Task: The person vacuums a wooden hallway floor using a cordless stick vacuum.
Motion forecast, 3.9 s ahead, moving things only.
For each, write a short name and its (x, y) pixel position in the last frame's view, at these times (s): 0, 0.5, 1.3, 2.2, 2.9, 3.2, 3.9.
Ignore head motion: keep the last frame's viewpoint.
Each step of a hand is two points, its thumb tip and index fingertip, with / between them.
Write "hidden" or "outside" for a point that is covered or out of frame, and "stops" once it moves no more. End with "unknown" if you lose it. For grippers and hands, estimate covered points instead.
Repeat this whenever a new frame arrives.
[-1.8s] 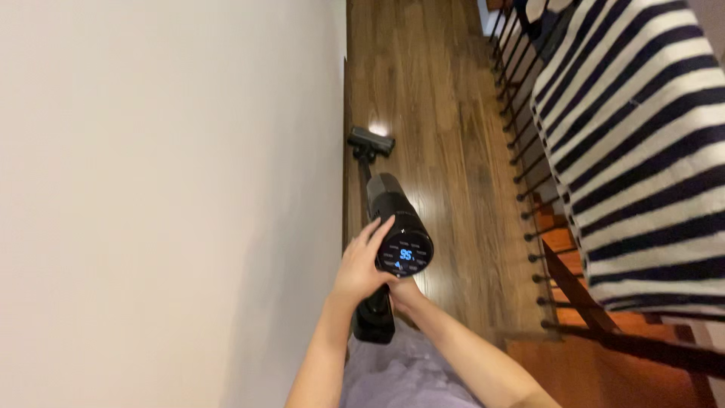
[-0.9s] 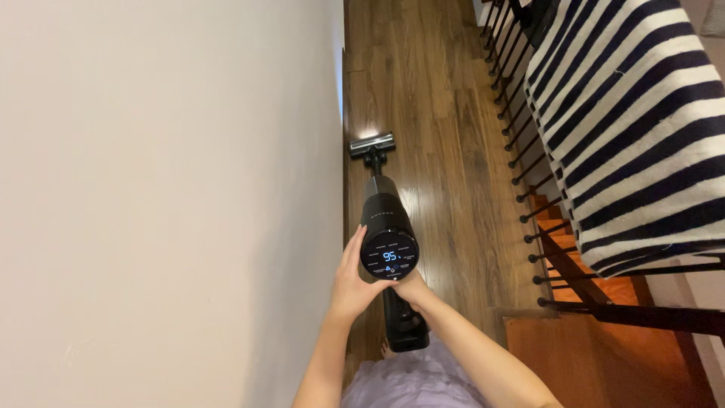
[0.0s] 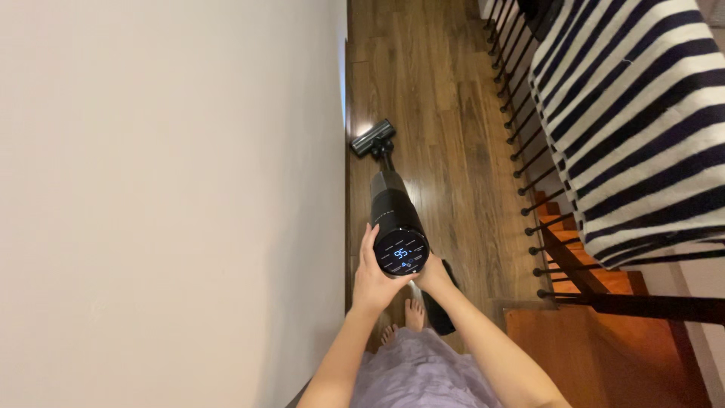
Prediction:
black cordless stick vacuum: (392, 209) (391, 194) (391, 192) (424, 227) (425, 232) (423, 229) (433, 213)
left hand: (418, 276)/(372, 225) (417, 251)/(364, 221) (415, 252)/(372, 219) (426, 307)/(415, 241) (425, 283)/(432, 251) (423, 282)/(433, 254) (419, 252)/(422, 224)
right hand: (402, 264)/(409, 240) (424, 227)/(416, 194) (429, 223)/(415, 193) (434, 285)/(443, 273) (399, 278)/(399, 274) (393, 276)/(384, 272) (402, 265)/(403, 264)

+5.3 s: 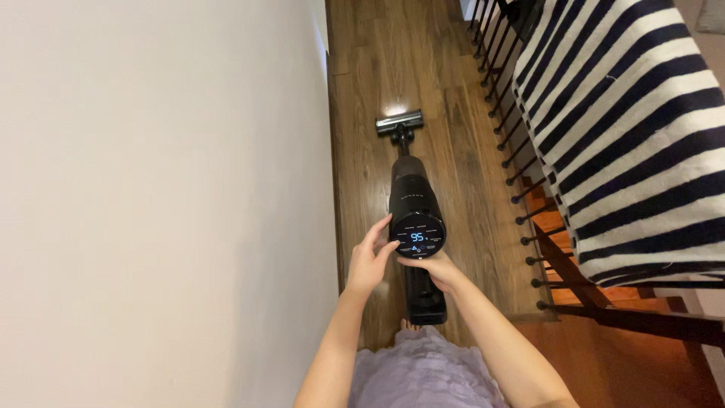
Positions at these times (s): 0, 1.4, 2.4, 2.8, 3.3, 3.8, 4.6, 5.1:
black cordless stick vacuum: (412, 198) (400, 117) (393, 67) (390, 50) (389, 54) (385, 45) (382, 16) outside
left hand: (397, 242)/(390, 214) (384, 157)/(379, 132) (377, 98)/(374, 75) (373, 79)/(370, 56) (373, 72)/(369, 53) (368, 59)/(364, 40) (365, 23)/(360, 8) (363, 3)/outside
right hand: (403, 261)/(403, 243) (394, 183)/(394, 172) (386, 132)/(392, 121) (383, 114)/(390, 105) (395, 131)/(394, 122) (392, 123)/(391, 112) (386, 94)/(384, 87) (378, 66)/(379, 60)

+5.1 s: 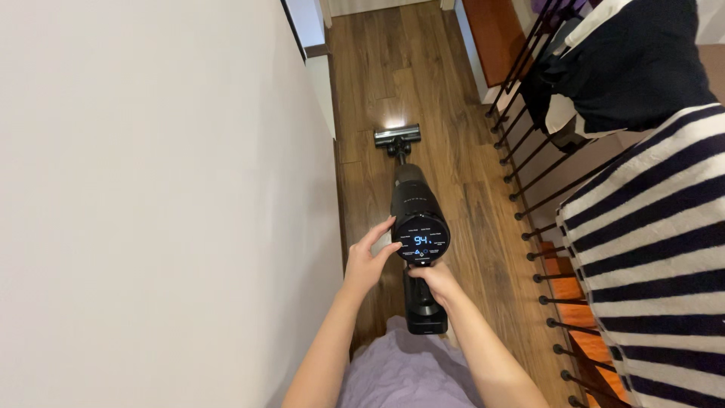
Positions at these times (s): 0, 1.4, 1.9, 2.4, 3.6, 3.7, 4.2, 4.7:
black cordless stick vacuum: (413, 201) (412, 158) (412, 145) (408, 133) (397, 125) (396, 121) (393, 105) (386, 74)
left hand: (398, 245)/(392, 219) (397, 196)/(392, 171) (399, 181)/(393, 158) (396, 165)/(386, 143) (387, 153)/(375, 133) (386, 149)/(374, 130) (389, 136)/(369, 110) (389, 110)/(365, 88)
right hand: (408, 272)/(408, 260) (404, 229)/(406, 219) (404, 210)/(405, 203) (413, 202)/(418, 185) (415, 190)/(418, 166) (417, 185)/(419, 160) (424, 161)/(420, 126) (413, 117)/(412, 88)

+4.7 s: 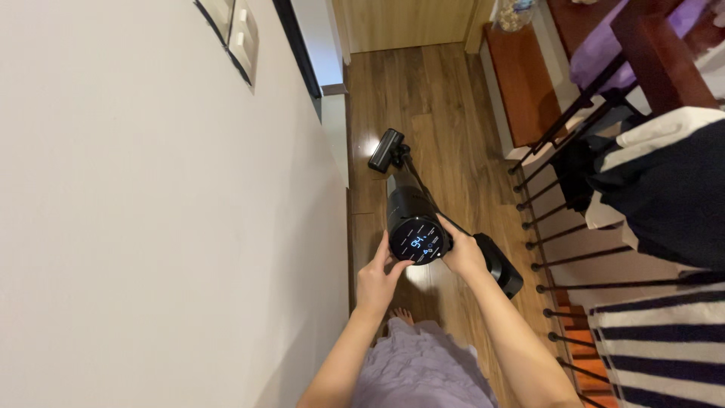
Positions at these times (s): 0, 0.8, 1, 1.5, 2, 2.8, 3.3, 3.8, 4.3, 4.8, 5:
black cordless stick vacuum: (409, 205) (391, 172) (387, 168) (383, 162) (387, 171) (401, 209) (424, 244) (452, 276) (476, 330) (490, 384) (490, 402)
left hand: (411, 262)/(384, 231) (396, 229)/(371, 205) (394, 226)/(369, 202) (392, 215)/(366, 193) (393, 223)/(371, 197) (398, 266)/(381, 239) (414, 308)/(398, 275) (443, 351)/(435, 309) outside/(483, 378) outside outside
right hand: (436, 250)/(437, 214) (428, 203)/(416, 175) (424, 198)/(412, 171) (420, 190)/(408, 163) (417, 203)/(415, 176) (432, 243)/(430, 216) (453, 285)/(453, 253) (469, 324)/(473, 305) (460, 376)/(468, 372) outside outside

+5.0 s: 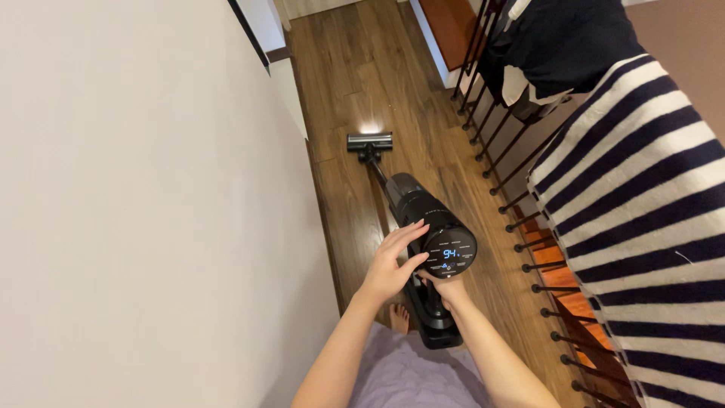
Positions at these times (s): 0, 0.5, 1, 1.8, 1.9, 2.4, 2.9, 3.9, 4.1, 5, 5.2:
black cordless stick vacuum: (419, 209) (420, 263) (403, 256) (351, 193) (349, 193) (341, 195) (342, 216) (383, 229) (388, 218) (345, 164) (338, 161)
left hand: (426, 257)/(426, 227) (426, 335)/(422, 295) (403, 336)/(392, 293) (361, 251)/(335, 214) (361, 251)/(333, 214) (360, 250)/(327, 218) (359, 283)/(329, 237) (374, 295)/(363, 257) (376, 274)/(372, 243) (343, 212)/(328, 194) (340, 209)/(323, 195)
right hand: (419, 271)/(425, 264) (427, 314)/(432, 308) (431, 302)/(436, 287) (400, 222)/(382, 192) (399, 217)/(377, 190) (392, 215)/(366, 191) (388, 251)/(367, 214) (417, 284)/(415, 258) (405, 275)/(412, 270) (375, 200)/(370, 166) (370, 194)/(361, 160)

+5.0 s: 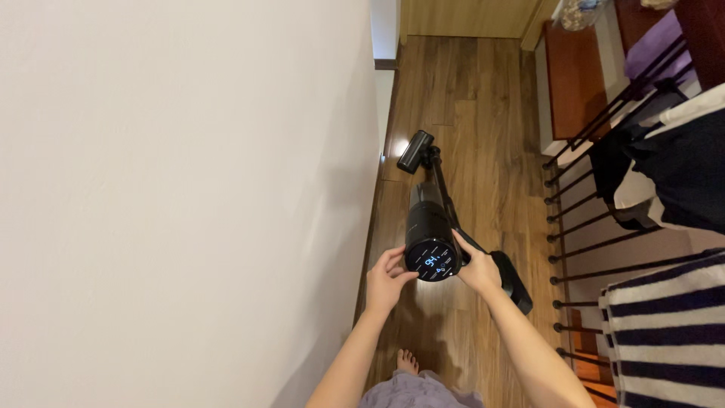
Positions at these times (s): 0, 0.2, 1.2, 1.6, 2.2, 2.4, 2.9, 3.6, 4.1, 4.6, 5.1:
black cordless stick vacuum: (431, 221) (424, 214) (410, 203) (413, 205) (417, 211) (418, 215) (425, 244) (466, 247) (467, 220) (459, 166) (458, 119)
left hand: (415, 275)/(404, 248) (412, 268)/(398, 246) (402, 256)/(390, 242) (407, 261)/(396, 249) (406, 262)/(396, 246) (405, 266)/(398, 249) (406, 297)/(401, 279) (456, 296)/(451, 275) (467, 257)/(462, 240) (463, 184)/(462, 172) (457, 127)/(457, 117)
right hand: (447, 267)/(454, 229) (444, 258)/(446, 220) (445, 235)/(428, 204) (451, 235)/(430, 206) (448, 249)/(438, 215) (447, 253)/(440, 219) (453, 285)/(449, 250) (482, 299)/(488, 282) (468, 278)/(470, 279) (447, 233)/(452, 227) (443, 185)/(448, 182)

